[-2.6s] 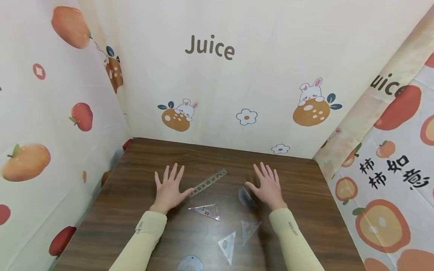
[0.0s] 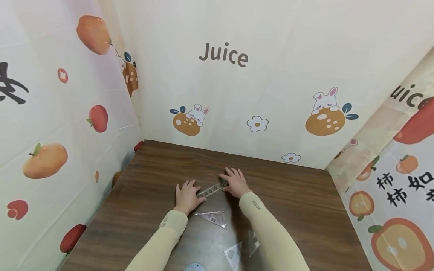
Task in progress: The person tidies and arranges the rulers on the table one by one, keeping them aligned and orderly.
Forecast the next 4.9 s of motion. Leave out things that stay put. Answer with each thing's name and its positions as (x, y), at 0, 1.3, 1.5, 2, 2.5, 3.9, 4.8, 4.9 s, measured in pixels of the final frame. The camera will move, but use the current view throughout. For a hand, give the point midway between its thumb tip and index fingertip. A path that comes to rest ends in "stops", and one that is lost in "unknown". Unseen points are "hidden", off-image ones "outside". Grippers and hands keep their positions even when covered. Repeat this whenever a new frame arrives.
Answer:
straight stencil ruler: (212, 190) (211, 191) (212, 188) (214, 181) (213, 182) (206, 169) (192, 174) (189, 175)
left hand: (203, 195) (204, 197) (204, 194) (205, 187) (205, 187) (199, 177) (186, 181) (184, 182)
right hand: (221, 183) (224, 187) (225, 184) (227, 178) (227, 178) (217, 160) (193, 176) (190, 178)

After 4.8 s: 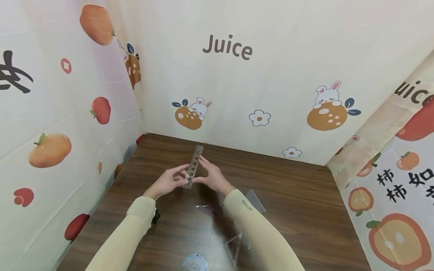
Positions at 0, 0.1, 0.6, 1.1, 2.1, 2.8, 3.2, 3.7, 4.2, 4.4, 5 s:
straight stencil ruler: (193, 167) (190, 168) (180, 177) (174, 182) (171, 179) (172, 180) (181, 179) stops
left hand: (188, 174) (186, 175) (178, 186) (172, 192) (169, 194) (168, 193) (168, 188) (180, 179) (198, 184) (200, 188) (204, 197)
right hand: (194, 170) (192, 172) (183, 182) (177, 189) (175, 189) (177, 188) (184, 184) (198, 176) (219, 184) (227, 190) (232, 200)

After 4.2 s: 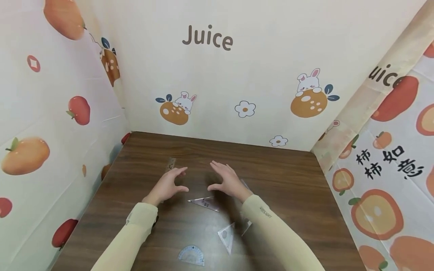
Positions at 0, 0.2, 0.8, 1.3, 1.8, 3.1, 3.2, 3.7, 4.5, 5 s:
narrow pinkish clear set square: (206, 203) (206, 203) (206, 203) (206, 203) (207, 201) (197, 184) (195, 180) (189, 181) (185, 194) (184, 198)
left hand: (187, 180) (190, 183) (195, 192) (195, 200) (196, 202) (186, 189) (184, 185) (179, 185) (175, 199) (174, 203)
right hand: (209, 177) (217, 182) (222, 192) (219, 200) (216, 204) (202, 188) (200, 185) (196, 184) (191, 198) (190, 202)

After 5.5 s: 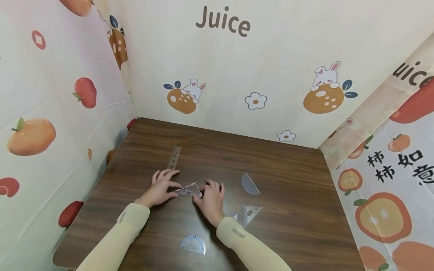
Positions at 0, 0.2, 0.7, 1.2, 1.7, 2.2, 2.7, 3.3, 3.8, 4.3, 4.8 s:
left hand: (178, 194) (178, 194) (177, 192) (177, 191) (177, 192) (182, 187) (190, 183) (206, 184) (218, 194) stops
right hand: (195, 195) (196, 196) (196, 196) (196, 196) (197, 196) (201, 194) (216, 186) (231, 184) (239, 191) (240, 205) (236, 221)

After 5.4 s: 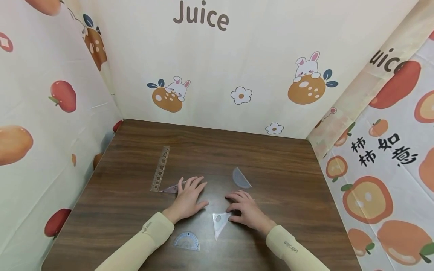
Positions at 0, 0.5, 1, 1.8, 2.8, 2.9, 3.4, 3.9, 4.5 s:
clear isosceles set square: (220, 222) (215, 214) (215, 212) (214, 208) (216, 185) (216, 182) (214, 183) (212, 188) (209, 191)
left hand: (207, 195) (205, 201) (208, 218) (210, 213) (211, 188) (211, 187) (209, 186) (206, 190) (203, 193)
right hand: (227, 218) (226, 216) (225, 215) (224, 213) (227, 189) (227, 188) (225, 188) (221, 192) (217, 195)

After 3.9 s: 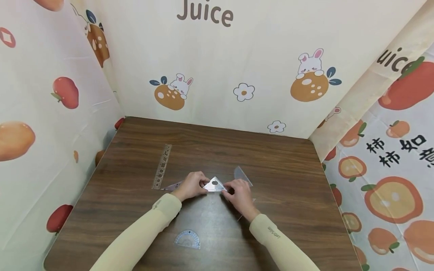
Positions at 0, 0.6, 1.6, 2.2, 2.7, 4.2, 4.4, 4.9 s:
left hand: (208, 189) (204, 192) (204, 193) (203, 193) (206, 194) (225, 194) (230, 198) (235, 213)
right hand: (223, 190) (219, 194) (219, 194) (219, 194) (220, 194) (245, 191) (246, 193) (245, 198)

